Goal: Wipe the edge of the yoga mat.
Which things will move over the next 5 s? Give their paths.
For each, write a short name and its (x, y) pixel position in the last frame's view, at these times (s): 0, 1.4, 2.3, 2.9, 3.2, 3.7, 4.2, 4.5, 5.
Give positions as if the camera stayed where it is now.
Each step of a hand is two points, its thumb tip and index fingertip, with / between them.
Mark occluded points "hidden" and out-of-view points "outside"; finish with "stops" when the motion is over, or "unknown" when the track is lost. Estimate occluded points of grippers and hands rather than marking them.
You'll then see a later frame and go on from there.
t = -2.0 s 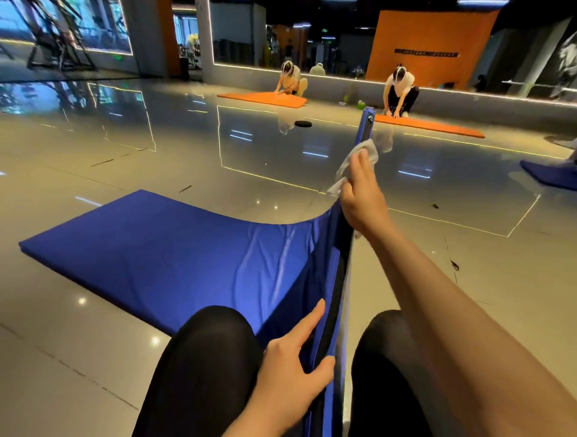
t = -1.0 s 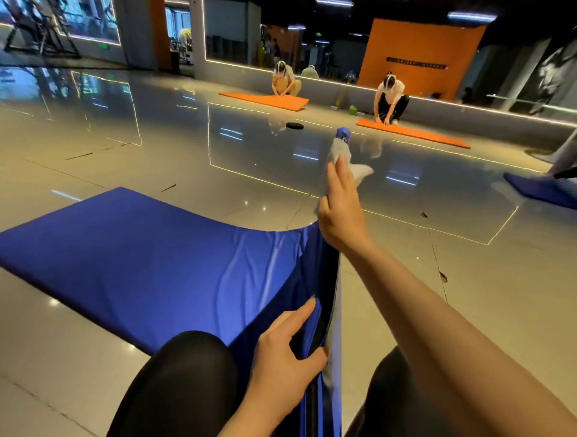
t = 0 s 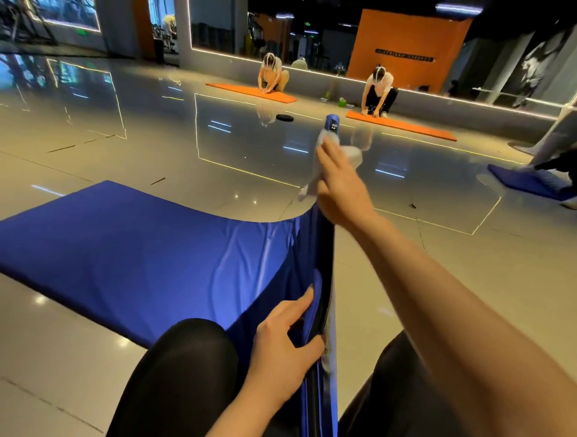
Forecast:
blue yoga mat: (176, 266) (185, 268) (188, 256) (189, 260) (187, 259) (192, 250) (189, 246) (187, 246) (179, 249)
white cleaning wipe: (334, 160) (330, 254) (349, 205) (338, 236) (338, 235) (346, 220) (319, 219) (307, 216) (298, 224)
left hand: (319, 337)/(315, 288) (325, 339)/(323, 295) (335, 338)/(330, 292) (343, 344)/(319, 284) (310, 310)/(301, 291) (299, 294)/(292, 273) (285, 274)/(275, 258) (280, 266)/(267, 247) (292, 264)/(252, 223)
right hand: (322, 177)/(320, 139) (318, 277)/(319, 240) (343, 212)/(345, 188) (326, 246)/(326, 224) (326, 247)/(323, 228) (340, 229)/(335, 208) (327, 257)/(295, 228) (312, 257)/(284, 227) (309, 259)/(276, 243)

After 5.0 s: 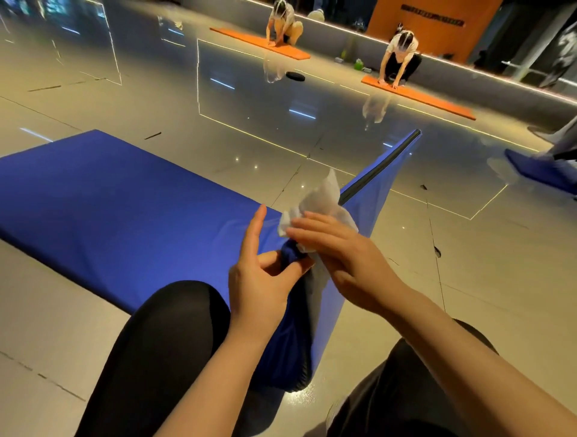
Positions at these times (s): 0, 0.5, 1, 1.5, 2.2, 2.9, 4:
blue yoga mat: (167, 230) (160, 229) (162, 233) (170, 235) (200, 234) (239, 230) (381, 244)
white cleaning wipe: (319, 206) (331, 227) (325, 249) (370, 228) (414, 172) (477, 173) outside
left hand: (310, 257)/(263, 202) (331, 267)/(278, 207) (328, 274)/(289, 218) (353, 287)/(303, 221) (350, 301)/(335, 270) (393, 262)/(382, 236) (424, 201)/(441, 183)
right hand: (329, 251)/(290, 229) (333, 231)/(328, 218) (311, 266)/(311, 248) (374, 235)/(366, 230) (406, 194)/(403, 172) (445, 240)/(413, 213) outside

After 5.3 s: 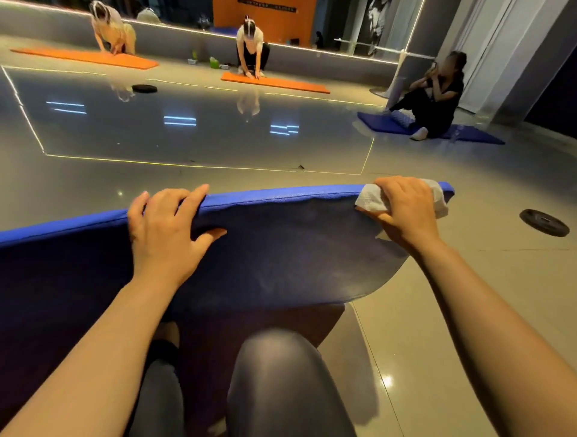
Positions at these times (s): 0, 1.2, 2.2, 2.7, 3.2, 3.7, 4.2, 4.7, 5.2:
blue yoga mat: (225, 266) (282, 302) (304, 309) (312, 309) (250, 293) (173, 309) (200, 295) (127, 313) (160, 290)
white cleaning wipe: (397, 196) (412, 231) (441, 253) (471, 254) (413, 240) (273, 234) (359, 233) (251, 232) (330, 192)
left hand: (216, 226)/(202, 188) (301, 231)/(306, 191) (295, 246)/(311, 218) (309, 248)/(321, 222) (197, 275)/(177, 241) (141, 253)/(137, 219) (137, 245)/(143, 215) (71, 263)/(8, 235) (115, 183)/(79, 170)
right hand: (364, 202)/(374, 190) (324, 221)/(330, 192) (425, 236)/(423, 227) (451, 246)/(445, 237) (356, 232)/(356, 215) (199, 231)/(200, 212) (327, 225)/(324, 210) (218, 247)/(209, 231) (286, 193)/(288, 177)

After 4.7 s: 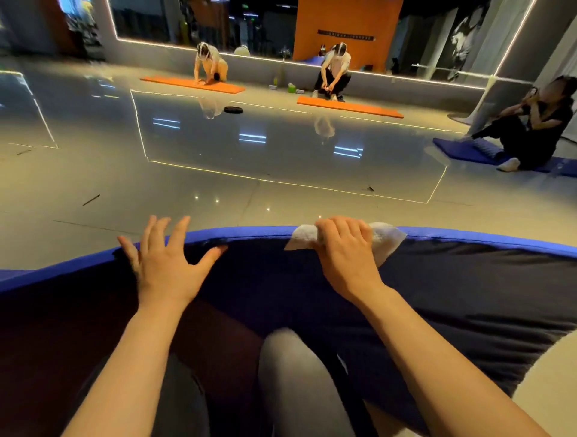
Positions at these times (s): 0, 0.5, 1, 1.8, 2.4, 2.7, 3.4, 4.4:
blue yoga mat: (252, 288) (305, 269) (373, 296) (386, 295) (391, 298) (357, 291) (314, 303) (276, 278)
white cleaning wipe: (356, 238) (457, 209) (502, 230) (517, 240) (534, 233) (417, 218) (391, 225) (353, 217)
left hand: (222, 242)/(184, 215) (293, 184)/(257, 173) (363, 238)/(358, 199) (354, 240)/(355, 203) (355, 238)/(353, 200) (304, 236)/(293, 194) (294, 232)/(297, 197) (227, 243)/(218, 196)
right hand: (325, 247)/(320, 232) (417, 205)/(414, 192) (460, 224)/(455, 221) (466, 229)/(450, 220) (541, 231)/(516, 237) (423, 221)/(412, 205) (338, 212)/(332, 194) (353, 217)/(354, 195)

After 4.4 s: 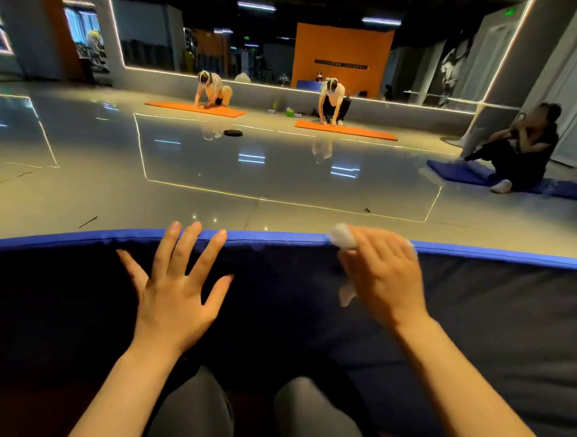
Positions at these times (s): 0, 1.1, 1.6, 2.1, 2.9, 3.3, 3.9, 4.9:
blue yoga mat: (275, 311) (274, 306) (282, 305) (229, 301) (193, 300) (205, 303) (159, 305) (333, 319)
white cleaning wipe: (352, 248) (354, 229) (403, 257) (313, 238) (278, 227) (332, 237) (278, 237) (469, 263)
left hand: (227, 275)/(219, 228) (236, 260)/(232, 224) (228, 259)/(228, 223) (180, 241)/(168, 212) (134, 251)/(140, 218) (150, 246)/(149, 218) (88, 263)/(69, 210) (304, 263)/(308, 226)
right hand: (352, 248)/(352, 226) (328, 237)/(327, 226) (407, 253)/(405, 238) (259, 234)/(255, 220) (244, 233)/(246, 227) (280, 227)/(280, 229) (227, 241)/(245, 244) (406, 256)/(405, 237)

